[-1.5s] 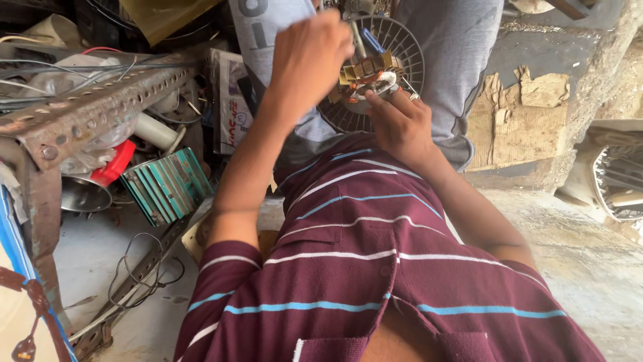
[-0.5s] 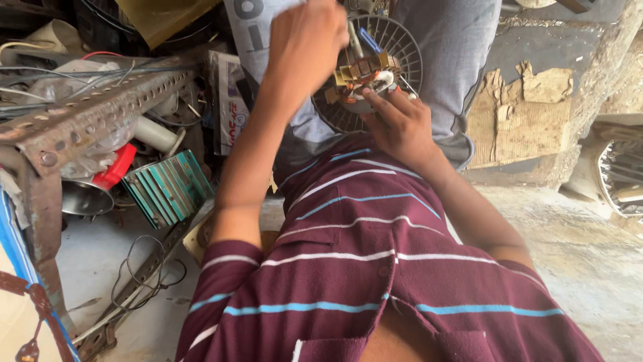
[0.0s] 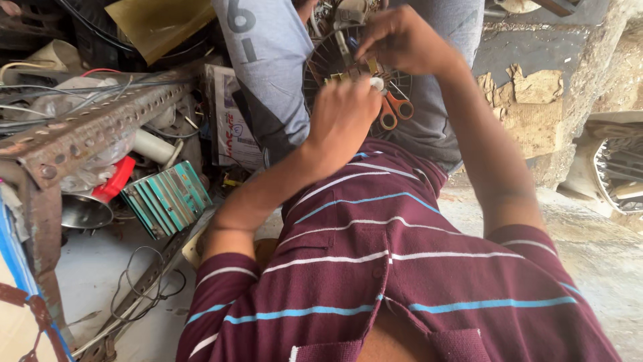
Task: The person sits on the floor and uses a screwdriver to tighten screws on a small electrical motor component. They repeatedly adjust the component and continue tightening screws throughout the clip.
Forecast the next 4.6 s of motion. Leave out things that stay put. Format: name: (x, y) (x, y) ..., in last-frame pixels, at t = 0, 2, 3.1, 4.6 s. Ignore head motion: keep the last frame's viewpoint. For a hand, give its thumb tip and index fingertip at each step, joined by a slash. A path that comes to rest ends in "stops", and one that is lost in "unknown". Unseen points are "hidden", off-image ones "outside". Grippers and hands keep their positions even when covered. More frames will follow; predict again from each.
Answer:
left hand: (368, 95)/(367, 96) (356, 24)/(355, 24) (388, 130)/(393, 123) (361, 24)/(356, 30)
right hand: (368, 49)/(367, 43) (346, 38)/(342, 21) (380, 89)/(368, 70) (361, 45)/(356, 35)

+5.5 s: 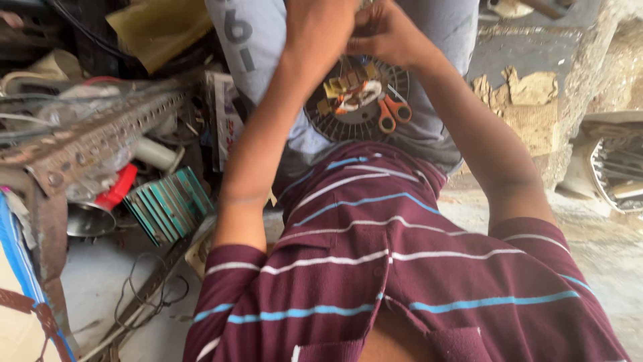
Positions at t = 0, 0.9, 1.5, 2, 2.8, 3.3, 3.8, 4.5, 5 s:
small motor stator with copper windings: (353, 88) (353, 88) (354, 86) (355, 89) (356, 90) (364, 86) (355, 88) (349, 96) (372, 87)
right hand: (350, 49)/(348, 37) (357, 40)/(352, 21) (364, 119)/(364, 102) (371, 62)/(368, 57) (354, 47)/(349, 36) (363, 119)/(356, 105) (356, 111)/(364, 90) (331, 89)/(338, 64) (362, 95)/(354, 94)

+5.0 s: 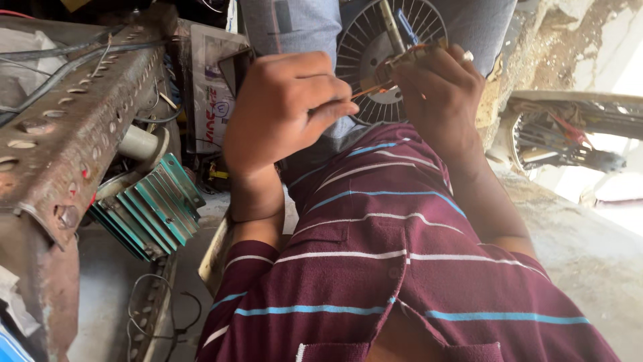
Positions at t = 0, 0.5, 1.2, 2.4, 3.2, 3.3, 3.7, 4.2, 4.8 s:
small motor stator with copper windings: (410, 62) (416, 65) (409, 61) (403, 62) (405, 62) (405, 59) (406, 65) (403, 65) (398, 69)
left hand: (360, 108)/(344, 95) (382, 106)/(367, 97) (381, 95)/(372, 88) (374, 105)/(365, 100) (372, 100)/(358, 96) (373, 96)/(359, 96) (368, 95)/(354, 98) (367, 100)/(355, 98) (365, 103)/(351, 100)
right hand: (402, 71)/(397, 71) (425, 87)/(423, 87) (415, 79)/(414, 75) (417, 82)/(410, 78) (412, 92)/(410, 94) (412, 90)/(411, 95) (405, 107)/(402, 107) (399, 117)/(402, 120) (390, 129)/(395, 130)

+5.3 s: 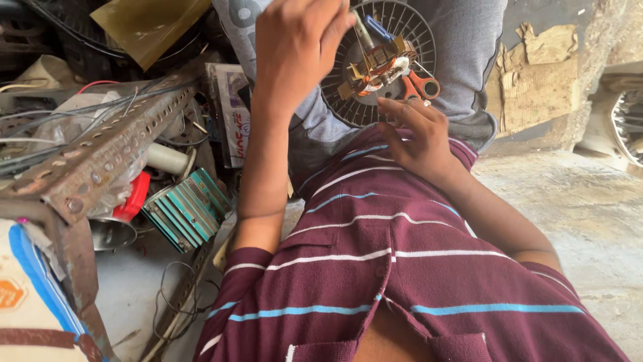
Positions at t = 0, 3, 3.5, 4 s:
right hand: (382, 125)/(381, 101) (379, 77)/(377, 60) (386, 49)/(388, 23) (373, 23)/(370, 19)

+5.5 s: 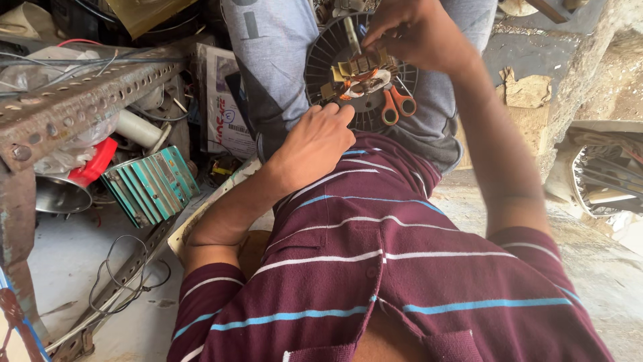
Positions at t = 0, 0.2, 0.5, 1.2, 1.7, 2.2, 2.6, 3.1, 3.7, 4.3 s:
left hand: (344, 140)/(339, 148) (344, 152)/(338, 157) (347, 165)/(343, 169) unknown
right hand: (378, 48)/(369, 42) (377, 56)/(375, 50) (388, 21)/(392, 16) (376, 107)/(380, 93) (355, 43)/(351, 43) (350, 32)/(347, 26) (382, 63)/(386, 63) (378, 29)/(382, 26) (382, 42)/(375, 37) (400, 63)/(382, 46)

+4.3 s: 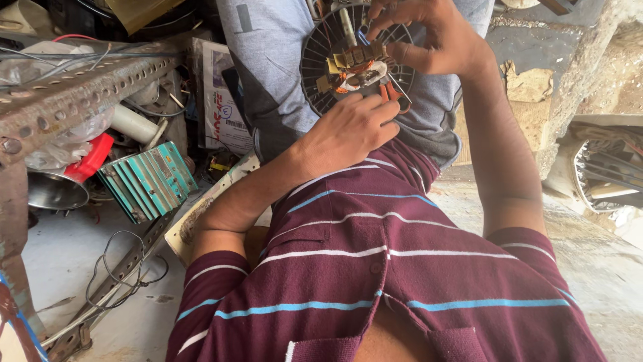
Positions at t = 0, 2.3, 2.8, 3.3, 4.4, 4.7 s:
small motor stator with copper windings: (358, 68) (356, 83) (359, 79) (360, 72) stops
right hand: (397, 56)/(379, 39) (392, 75)/(415, 40) (395, 76)/(405, 51) (362, 34)/(362, 27) (362, 21)/(360, 10) (372, 78)/(364, 70)

